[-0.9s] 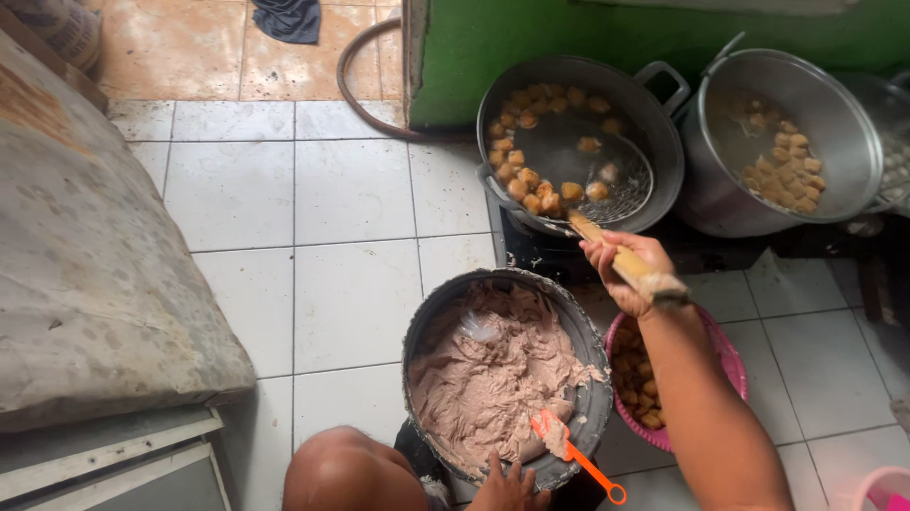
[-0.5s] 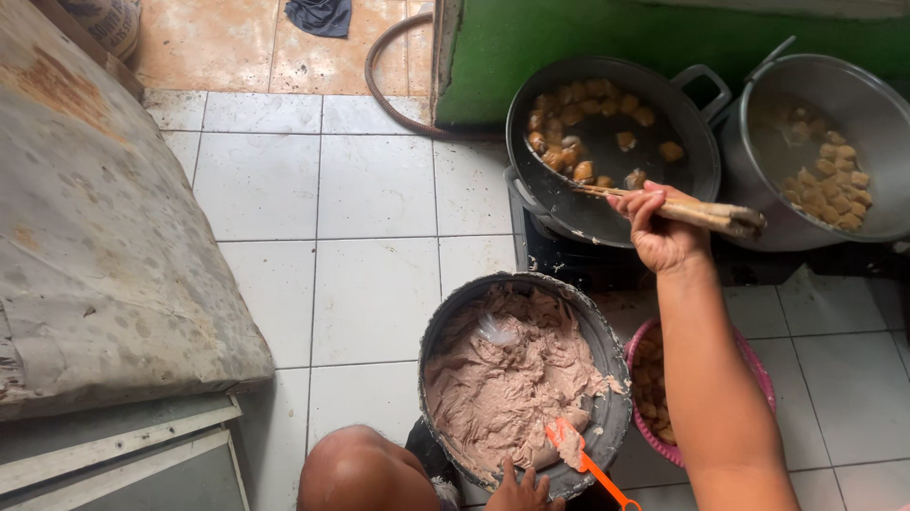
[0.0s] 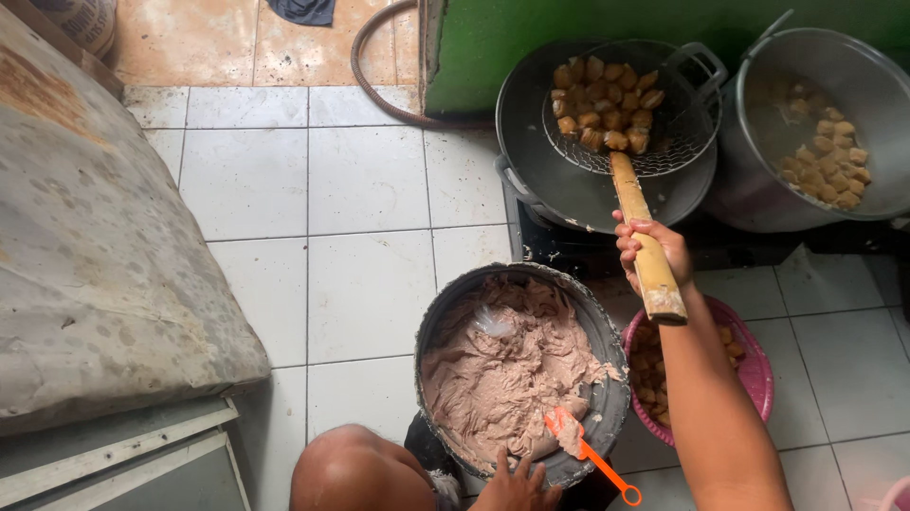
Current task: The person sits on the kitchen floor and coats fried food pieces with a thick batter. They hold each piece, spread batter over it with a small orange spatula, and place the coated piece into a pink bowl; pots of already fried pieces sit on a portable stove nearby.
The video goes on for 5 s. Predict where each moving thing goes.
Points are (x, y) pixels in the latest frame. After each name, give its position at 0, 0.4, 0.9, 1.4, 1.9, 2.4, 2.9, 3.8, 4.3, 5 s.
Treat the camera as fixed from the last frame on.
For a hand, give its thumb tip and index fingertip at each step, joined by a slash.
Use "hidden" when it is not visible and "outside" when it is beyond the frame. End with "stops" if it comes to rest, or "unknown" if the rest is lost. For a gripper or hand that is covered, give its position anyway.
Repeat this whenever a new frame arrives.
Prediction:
wire skimmer with bamboo handle: (626, 173) (644, 220) (668, 235) (706, 242) (786, 315) (859, 369) outside outside outside outside
batch of cooked golden tofu pieces: (604, 104) (601, 124) (595, 131) (650, 134) (657, 163) (679, 177) outside outside outside hidden
left hand: (549, 502)/(568, 487) outside/(561, 481) outside/(553, 471) outside/(563, 480) outside/(551, 480) outside/(539, 462) outside/(538, 466) outside/(537, 465) (502, 508)/(518, 456) (495, 510)/(503, 461)
right hand: (638, 221)/(617, 213) (658, 253)/(619, 239) (659, 226)/(618, 219) (674, 275)/(644, 258) (709, 308)/(666, 288) (715, 320)/(674, 302) outside outside outside outside

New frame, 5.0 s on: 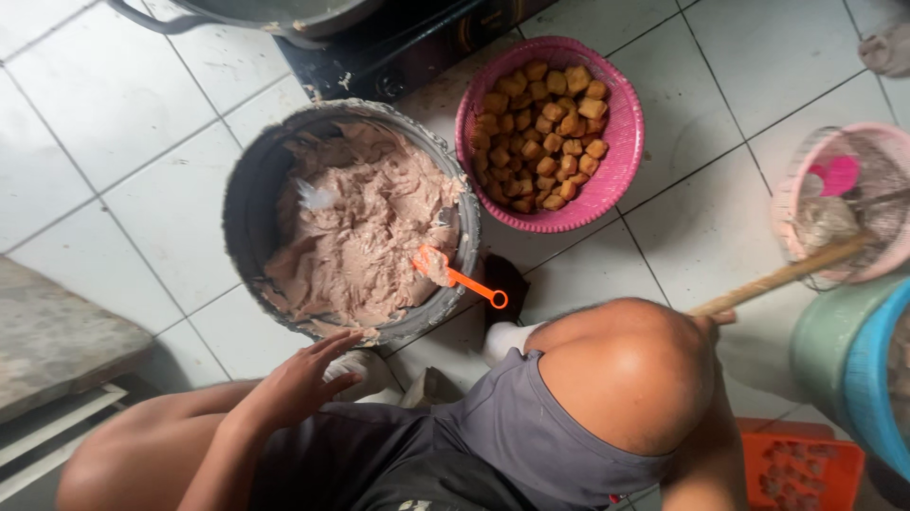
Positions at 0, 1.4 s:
wire skimmer with bamboo handle: (810, 264) (613, 247)
left hand: (358, 378)/(363, 328) (404, 387)/(418, 324)
right hand: (715, 294)/(760, 296) (484, 125)/(494, 125)

